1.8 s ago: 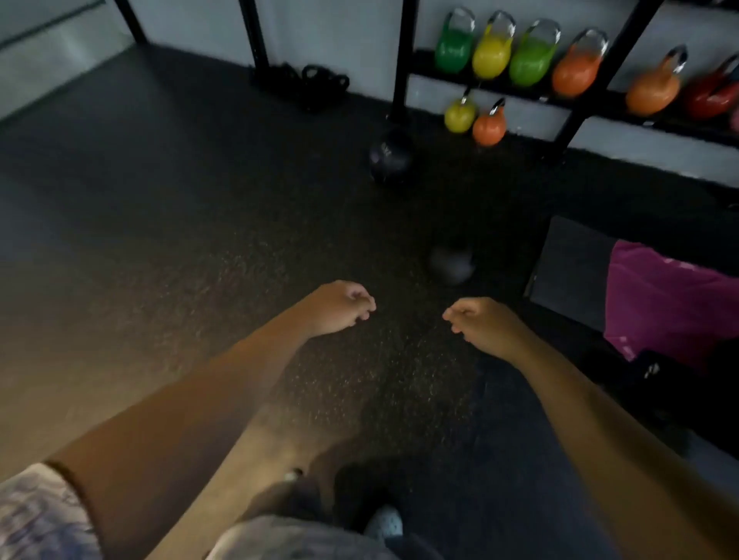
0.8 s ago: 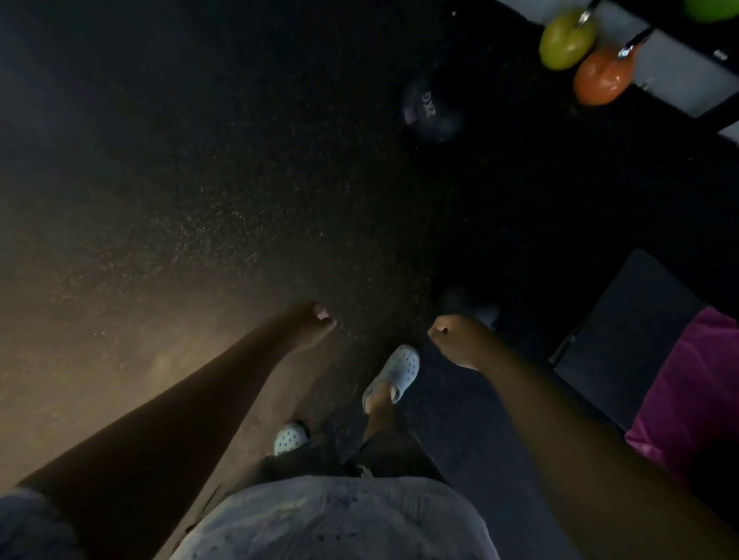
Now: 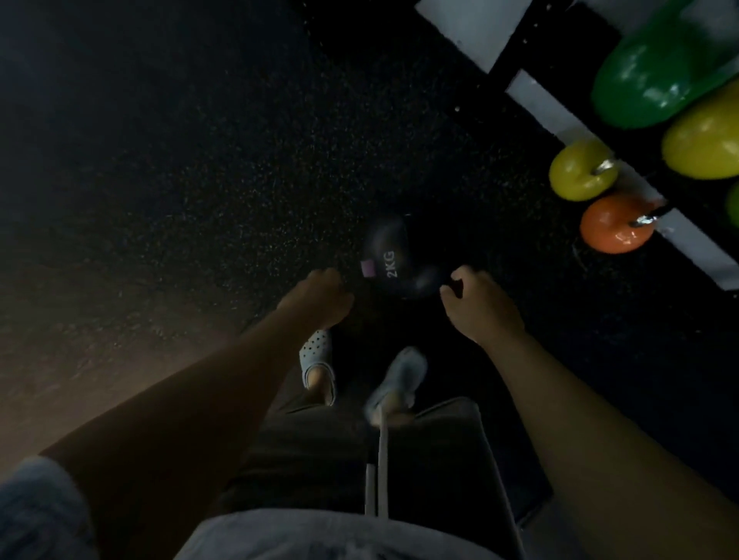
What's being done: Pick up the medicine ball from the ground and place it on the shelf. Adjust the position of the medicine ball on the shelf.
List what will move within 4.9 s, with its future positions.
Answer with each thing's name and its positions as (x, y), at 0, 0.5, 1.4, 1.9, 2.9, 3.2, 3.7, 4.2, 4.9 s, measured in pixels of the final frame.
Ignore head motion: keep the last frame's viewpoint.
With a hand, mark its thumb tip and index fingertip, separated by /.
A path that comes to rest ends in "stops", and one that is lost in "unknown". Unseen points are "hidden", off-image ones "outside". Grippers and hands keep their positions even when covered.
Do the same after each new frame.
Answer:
black 2KG medicine ball: (408, 255) (408, 255) (489, 142) hidden hidden hidden hidden hidden hidden
left hand: (347, 287)/(336, 284) (392, 225)/(370, 233) (446, 77)/(418, 116) unknown
right hand: (445, 277)/(454, 270) (443, 212)/(452, 210) (569, 74)/(560, 99) unknown

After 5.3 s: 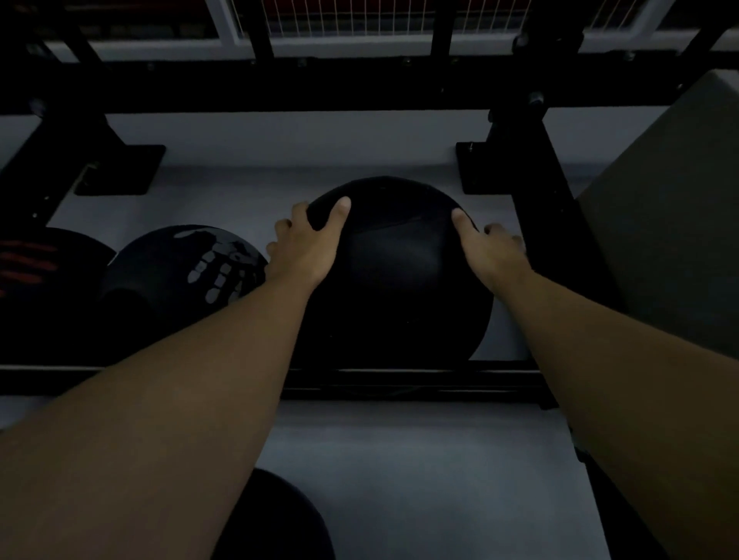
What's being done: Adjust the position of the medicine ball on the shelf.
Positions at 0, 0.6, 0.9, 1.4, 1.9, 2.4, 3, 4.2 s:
large black stitched medicine ball: (393, 275) (391, 272) (387, 246) (409, 220) (462, 414) outside outside outside
left hand: (343, 195)/(309, 202) (345, 201)/(315, 209) (310, 183)/(290, 198) (225, 105)/(245, 162) (51, 248)/(183, 312) (277, 509)/(288, 484) (411, 500)/(388, 471) outside
right hand: (454, 207)/(484, 228) (465, 211)/(467, 241) (502, 191)/(503, 219) (633, 129)/(604, 169) outside outside (599, 517)/(576, 481) outside

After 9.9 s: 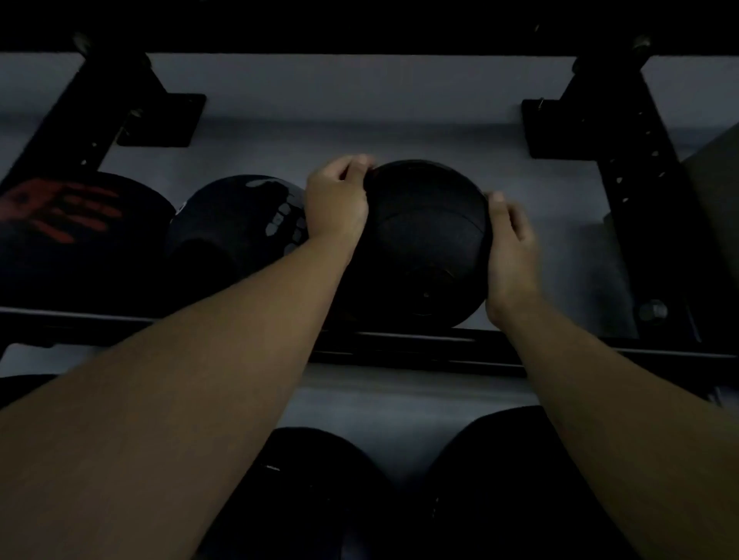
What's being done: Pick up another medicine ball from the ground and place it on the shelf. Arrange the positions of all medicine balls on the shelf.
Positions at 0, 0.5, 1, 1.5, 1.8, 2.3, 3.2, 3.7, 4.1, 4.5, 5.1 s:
black 2KG medicine ball: (303, 502) (303, 502) (303, 502) (303, 502) (303, 502) (303, 502) (297, 558) (296, 558) outside outside outside
large black stitched medicine ball: (514, 491) (514, 491) (514, 491) (514, 491) outside outside (525, 554) stops
small black slam ball: (413, 246) (418, 280) stops
left hand: (363, 159)/(382, 169) (397, 225)/(394, 223) (399, 255)/(377, 231) (546, 439)/(500, 369) (620, 521)/(548, 437) (577, 515)/(527, 441) (324, 532)/(223, 472) (214, 539)/(195, 463) (205, 500)/(214, 456) (217, 468)/(216, 438) (210, 473)/(213, 438)
right hand: (491, 197)/(471, 206) (432, 226)/(443, 228) (451, 260)/(469, 239) (557, 442)/(536, 378) (669, 486)/(665, 450) outside (333, 457)/(355, 433) (286, 463)/(339, 461) (290, 466)/(345, 457) (262, 473)/(308, 437) (256, 481)/(310, 440)

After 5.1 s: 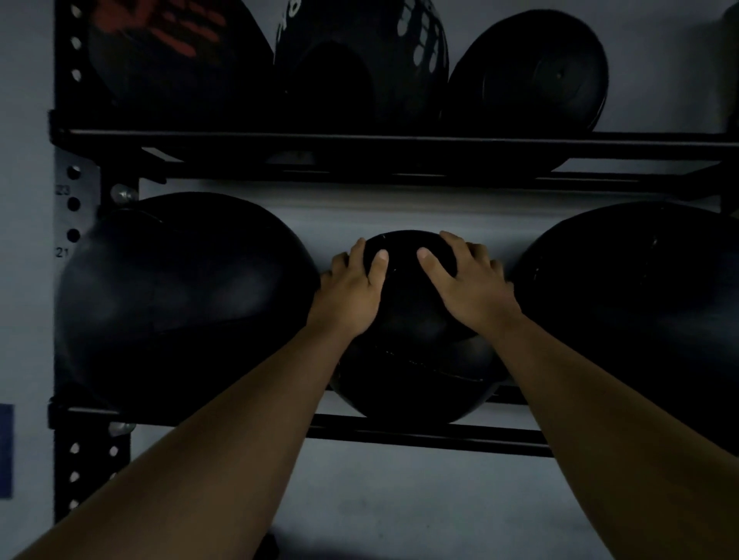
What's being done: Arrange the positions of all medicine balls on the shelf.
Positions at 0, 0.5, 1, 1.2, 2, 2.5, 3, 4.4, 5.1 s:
black 2KG medicine ball: (412, 329) (412, 331) (420, 315) stops
small black slam ball: (527, 83) (527, 83) (527, 83) (527, 83) (527, 83) (527, 83) (538, 84) (503, 63) (503, 63)
left hand: (380, 250)/(360, 235) (289, 260)/(277, 226) (159, 224)/(101, 224) (151, 225)/(102, 221) (176, 255)/(168, 219) (340, 124)/(329, 139) (548, 39)/(531, 9) (351, 22)/outside (237, 2)/outside
right hand: (423, 250)/(443, 231) (373, 252)/(383, 229) (247, 207)/(275, 215) (242, 220)/(274, 224) (219, 219)/(254, 206) (461, 111)/(457, 115) (575, 33)/(599, 36) outside outside

